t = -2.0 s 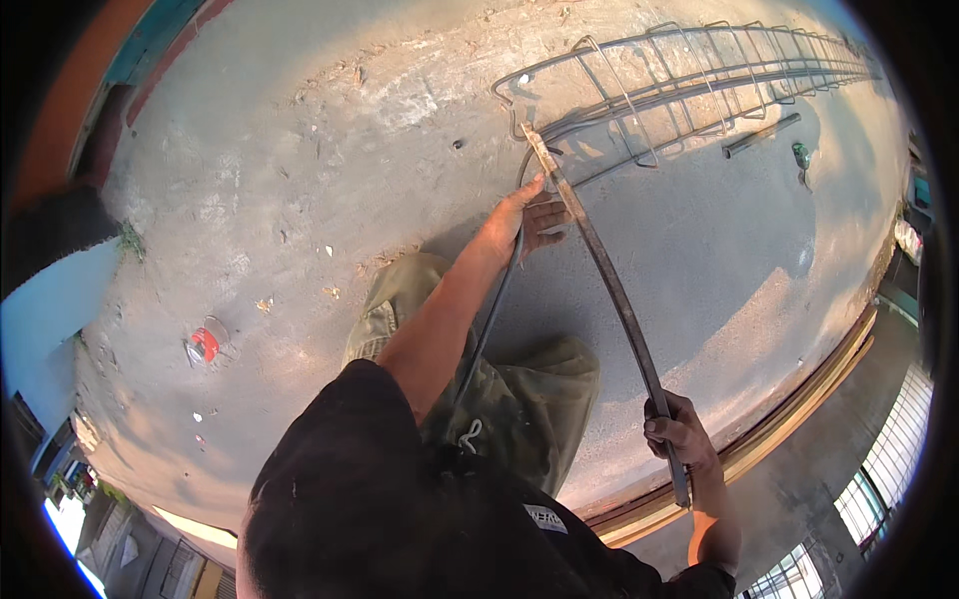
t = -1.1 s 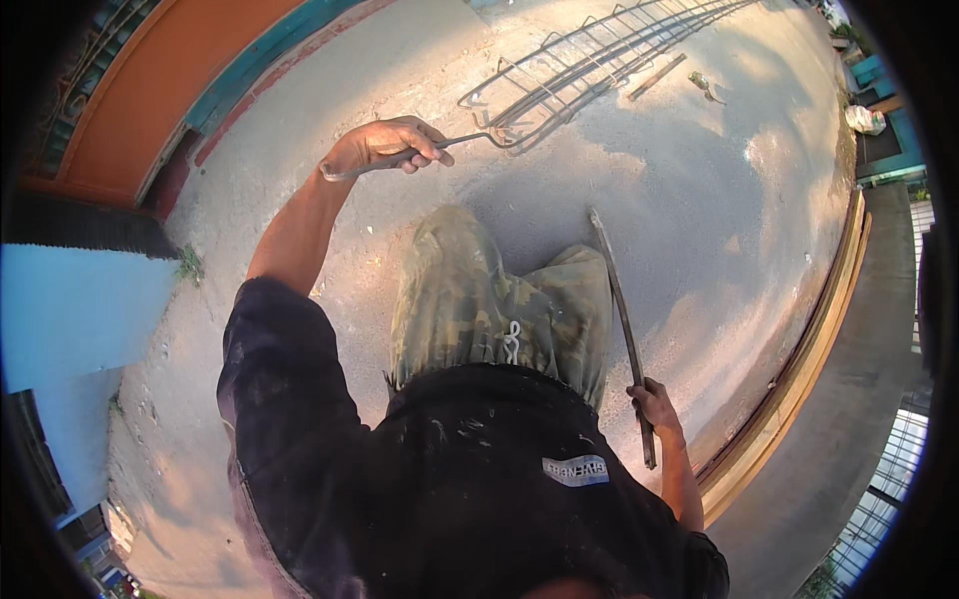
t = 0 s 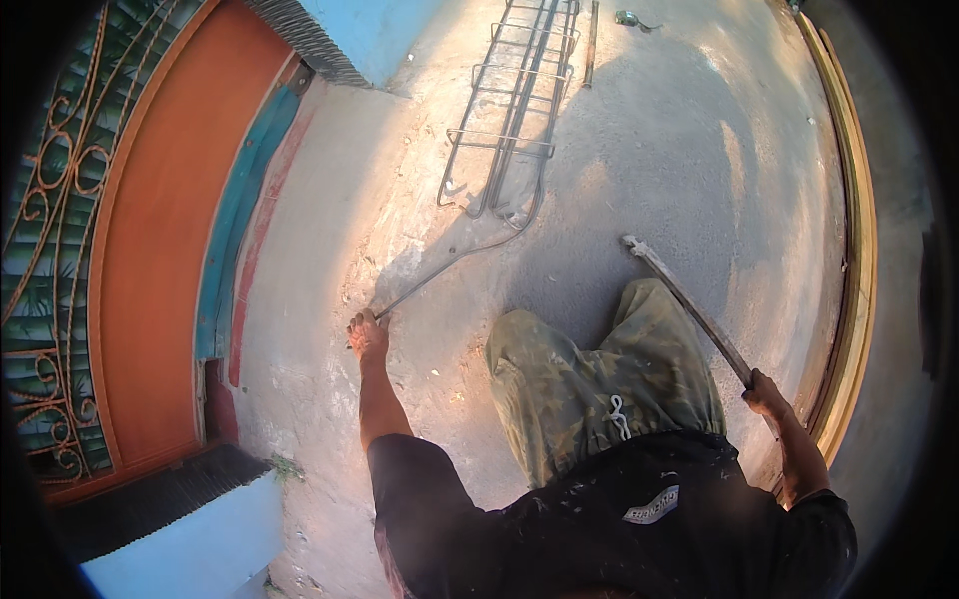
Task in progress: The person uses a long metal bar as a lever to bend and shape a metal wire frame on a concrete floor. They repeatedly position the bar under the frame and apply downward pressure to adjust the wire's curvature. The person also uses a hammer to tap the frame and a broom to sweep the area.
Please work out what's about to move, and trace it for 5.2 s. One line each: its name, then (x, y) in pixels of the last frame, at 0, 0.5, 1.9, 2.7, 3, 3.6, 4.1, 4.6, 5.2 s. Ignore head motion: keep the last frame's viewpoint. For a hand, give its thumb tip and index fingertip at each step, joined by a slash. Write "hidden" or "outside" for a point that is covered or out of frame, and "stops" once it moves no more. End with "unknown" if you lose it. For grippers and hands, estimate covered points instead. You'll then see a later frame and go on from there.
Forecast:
long metal rebar bending bar: (712, 329) (700, 327) (649, 277) (649, 277) (649, 277) (649, 277) (649, 277) (649, 277) hidden
bent rebar rod with hooked end: (456, 258) (458, 250) (484, 148) (490, 160) (494, 153) (499, 122) (502, 108) (504, 113) (467, 124)
left hand: (389, 317)/(370, 314) (382, 314)/(366, 324) (416, 194)/(400, 208) (426, 211)/(414, 227) (414, 195)/(408, 206) (422, 162)/(417, 168) (433, 162)/(420, 173) (428, 172)/(417, 182) (412, 345)/(391, 348)
right hand: (745, 394)/(751, 384) (732, 397)/(738, 387) (566, 121)/(575, 118) (531, 143)/(543, 146) (549, 128)/(558, 133) (547, 98)/(551, 104) (594, 98)/(610, 86) (594, 113)/(610, 100) (661, 233)/(668, 200)

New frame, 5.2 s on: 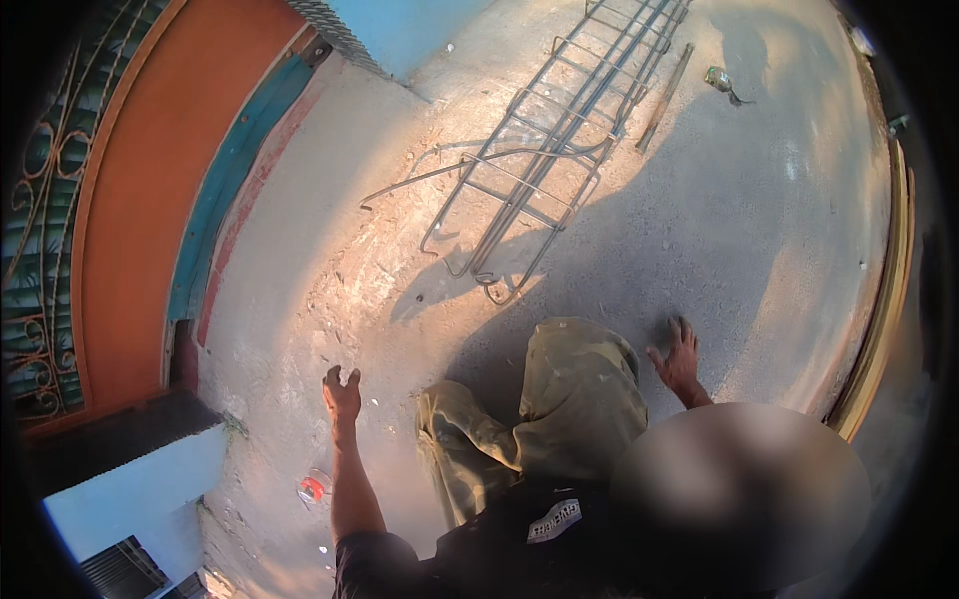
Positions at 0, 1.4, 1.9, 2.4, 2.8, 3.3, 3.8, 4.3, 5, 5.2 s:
long metal rebar bending bar: hidden (734, 298) (723, 240) (697, 172) (700, 169) (703, 153) (699, 136) stops
bent rebar rod with hooked end: (487, 156) (487, 156) (503, 182) (513, 209) (516, 224) (517, 220) (514, 212) (511, 196) (532, 167) (530, 171)
left hand: (359, 371)/(341, 365) (135, 505)/(139, 500) (601, 177)/(584, 157) (610, 181)/(591, 174) (622, 179)/(597, 190) (615, 180)/(594, 191) (611, 179)/(593, 183) (607, 173)/(576, 175) (549, 170)/(510, 146) (542, 169)/(517, 161)
right hand: (648, 349)/(673, 316) (724, 306)/(732, 311) (713, 253)/(731, 247) (697, 145)/(715, 139) (695, 138)/(718, 131) (693, 139)/(716, 131) (672, 133)/(676, 106) (615, 171)/(610, 167) (630, 146)/(636, 139) (633, 146)/(637, 139)

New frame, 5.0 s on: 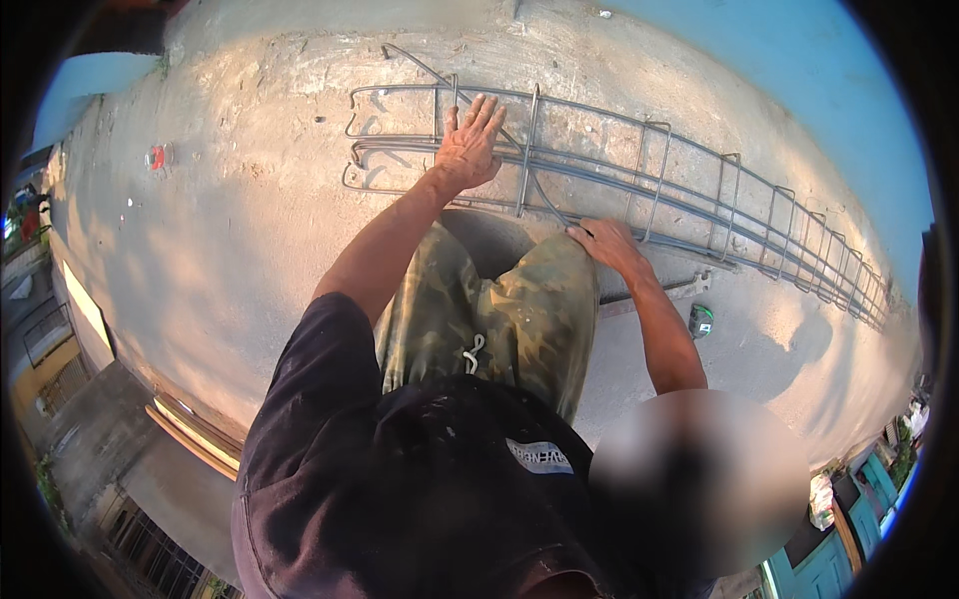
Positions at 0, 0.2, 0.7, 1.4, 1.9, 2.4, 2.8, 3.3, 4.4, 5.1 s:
long metal rebar bending bar: (622, 305) (622, 305) (622, 305) (622, 305) (622, 305) (622, 305) (622, 305) (636, 303) (563, 404) (498, 302)
bent rebar rod with hooked end: (512, 141) (511, 140) (503, 147) (508, 157) (533, 167) (522, 148) (508, 154) (519, 164) (542, 178) (523, 161)
left hand: (496, 160)/(497, 111) (498, 152)/(496, 125) (489, 157)/(491, 137) (485, 139)/(479, 114) (505, 141)/(496, 118) (476, 131)/(483, 103) (431, 107)/(415, 94) (431, 107)/(409, 96) (445, 110)/(431, 94) (438, 110)/(423, 98)
right hand: (569, 232)/(586, 235) (571, 234)/(588, 236) (575, 241)/(591, 242) (580, 244)/(592, 242) (591, 237)/(600, 230) (560, 210)/(569, 215) (560, 213)/(567, 221) (611, 270)/(618, 279) (536, 430)/(533, 425) (480, 342)/(483, 341)

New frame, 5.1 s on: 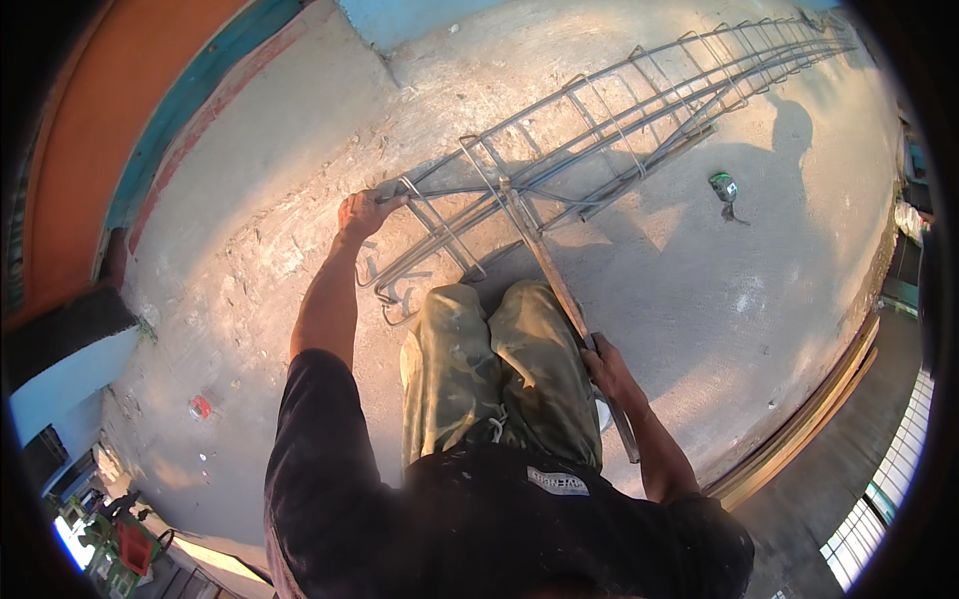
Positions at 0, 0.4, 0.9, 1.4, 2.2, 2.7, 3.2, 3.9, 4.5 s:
long metal rebar bending bar: (571, 311) (573, 301) (575, 308) (580, 292) (515, 336) (419, 284) (394, 276) (396, 301) (404, 342)
bent rebar rod with hooked end: (498, 190) (512, 188) (518, 187) (502, 194) (482, 189) (486, 184) (481, 187) (462, 206) (472, 205)
left hand: (406, 202)/(385, 203) (406, 201)/(381, 207) (405, 200)/(378, 211) (413, 197)/(384, 199) (417, 194)/(395, 193) (410, 201)/(405, 212) (394, 191)/(385, 201) (406, 213)/(393, 225) (393, 213)/(382, 223)
right hand: (588, 350)/(588, 348) (588, 344)/(589, 336) (586, 351)/(581, 351) (600, 349)/(591, 332) (512, 324)/(502, 331) (411, 267)/(415, 274) (381, 261)/(403, 257) (374, 268)/(384, 276) (348, 374)/(378, 354)

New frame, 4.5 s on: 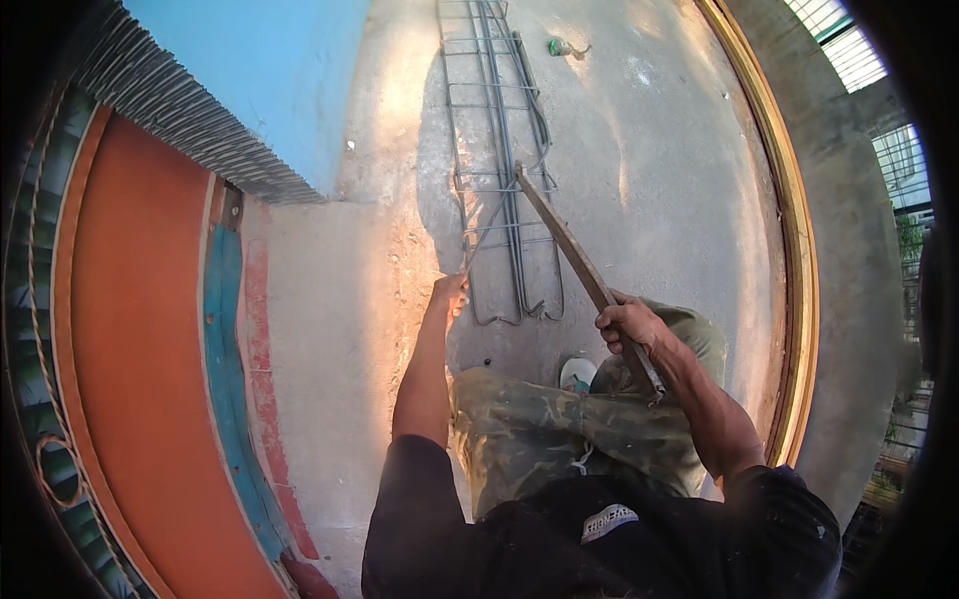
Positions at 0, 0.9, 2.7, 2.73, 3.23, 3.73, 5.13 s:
long metal rebar bending bar: (590, 279) (605, 427) (567, 436) (568, 438) (570, 429) (595, 432) (587, 424)
bent rebar rod with hooked end: (506, 195) (474, 338) (481, 336) (481, 336) (481, 336) (490, 348) (559, 333)
left hand: (464, 273)/(466, 288) (411, 398)/(409, 404) (361, 433)/(324, 427) (360, 434)/(323, 427) (359, 427)/(323, 419) (438, 411)/(430, 425) (537, 406)/(507, 390)
right hand: (601, 325)/(591, 305) (623, 469)/(605, 431) (578, 489)/(572, 454) (577, 490)/(571, 455) (587, 475)/(578, 447) (610, 464)/(598, 452) (595, 485)/(586, 471)

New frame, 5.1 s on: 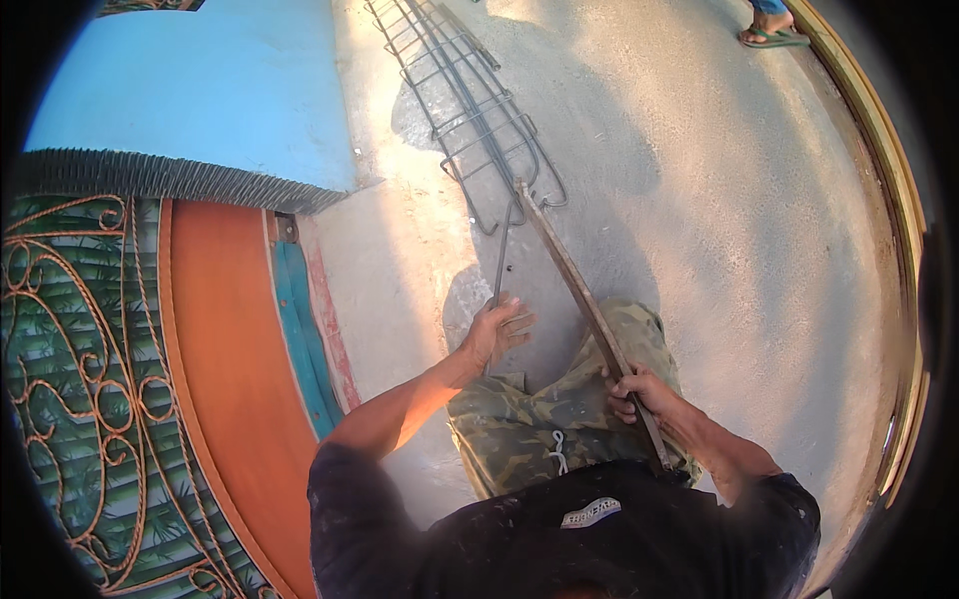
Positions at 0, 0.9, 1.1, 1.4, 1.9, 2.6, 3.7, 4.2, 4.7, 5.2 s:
long metal rebar bending bar: (592, 314) (587, 291) (583, 304) (594, 307) (585, 301) (611, 297) (619, 307) (616, 317) (618, 325) (615, 325)
bent rebar rod with hooked end: (508, 217) (505, 211) (502, 219) (509, 220) (528, 215) (524, 233) (546, 240) (562, 233) (569, 251) (567, 255)
left hand: (516, 299)/(511, 297) (546, 315)/(548, 302) (527, 293)/(546, 289) (533, 295)/(566, 289) (582, 300)/(587, 289) (568, 283)/(576, 291) (597, 264)/(594, 280) (619, 272)/(567, 257) (626, 300)/(580, 280) (632, 298)/(587, 300)
right hand: (616, 392)/(609, 376) (615, 389)/(620, 391) (608, 377)/(607, 383) (614, 406)/(618, 390) (617, 417)/(619, 406) (651, 384)/(648, 379) (642, 390)/(653, 362) (650, 384)/(641, 394) (648, 377)/(637, 389) (645, 375)/(635, 396)

